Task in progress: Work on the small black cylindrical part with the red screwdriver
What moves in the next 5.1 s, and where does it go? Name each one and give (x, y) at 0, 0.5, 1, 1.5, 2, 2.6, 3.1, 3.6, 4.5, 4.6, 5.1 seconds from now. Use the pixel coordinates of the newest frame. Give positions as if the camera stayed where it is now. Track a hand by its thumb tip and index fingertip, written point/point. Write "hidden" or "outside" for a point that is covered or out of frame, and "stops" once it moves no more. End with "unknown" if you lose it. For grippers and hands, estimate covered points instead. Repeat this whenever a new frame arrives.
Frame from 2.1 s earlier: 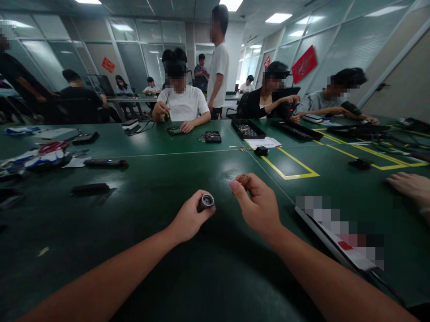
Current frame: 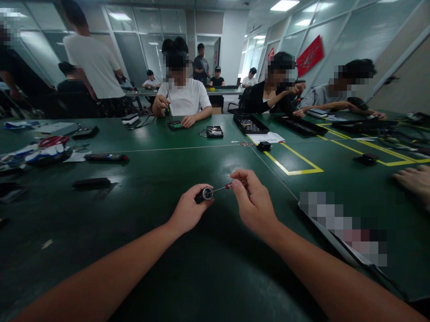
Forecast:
small red screwdriver: (228, 186) (228, 185) (231, 181) (229, 184) (228, 188) (226, 185) (236, 179) (230, 182) (227, 184) stops
right hand: (233, 181)/(230, 179) (234, 180)/(229, 179) (242, 170)/(238, 176) (235, 175)/(230, 182) (233, 176)/(228, 185) (233, 178)/(228, 175) (243, 167)/(239, 176) (237, 172)/(233, 178) (233, 178)/(229, 178) stops

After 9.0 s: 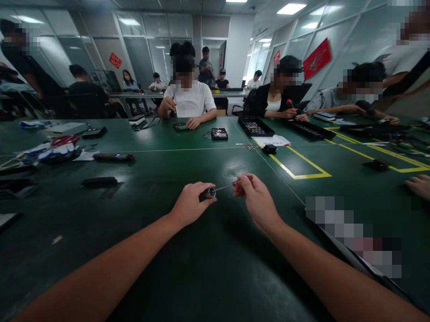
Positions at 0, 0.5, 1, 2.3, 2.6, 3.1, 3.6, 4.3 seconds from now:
small black cylindrical part: (209, 193) (207, 191) (209, 194) (208, 193) (208, 193) (204, 191) (217, 180) (223, 171)
small red screwdriver: (234, 183) (232, 185) (232, 185) (233, 186) (232, 184) (237, 184) (254, 166) (250, 171)
left hand: (214, 199)/(216, 188) (213, 198)/(214, 187) (214, 199)/(216, 188) (214, 198)/(215, 187) (214, 199)/(216, 188) (209, 196)/(211, 188) (216, 184)/(219, 180) (225, 174)/(226, 171)
right hand: (239, 174)/(237, 179) (241, 178)/(235, 178) (240, 179)/(235, 181) (241, 174)/(235, 183) (240, 177)/(236, 180) (244, 173)/(241, 179) (257, 164)/(257, 160) (255, 167)/(251, 163)

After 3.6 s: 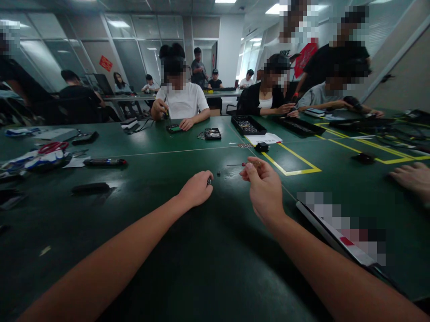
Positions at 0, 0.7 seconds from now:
small black cylindrical part: (210, 181) (216, 171)
left hand: (209, 185)/(213, 180) (218, 174)/(219, 171)

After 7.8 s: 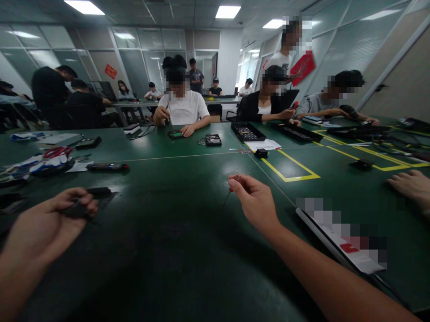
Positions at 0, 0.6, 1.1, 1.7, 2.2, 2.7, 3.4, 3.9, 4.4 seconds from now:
small red screwdriver: (231, 189) (230, 191) (236, 188) (224, 194) (221, 197) (225, 192) (222, 200) (223, 198) (230, 190)
right hand: (230, 181)/(227, 180) (231, 180)/(229, 188) (240, 180)/(236, 182) (225, 192)/(223, 188) (224, 195)/(221, 192) (229, 186)/(227, 186) (227, 189)/(220, 195) (228, 188)/(221, 191) (236, 179)/(232, 186)

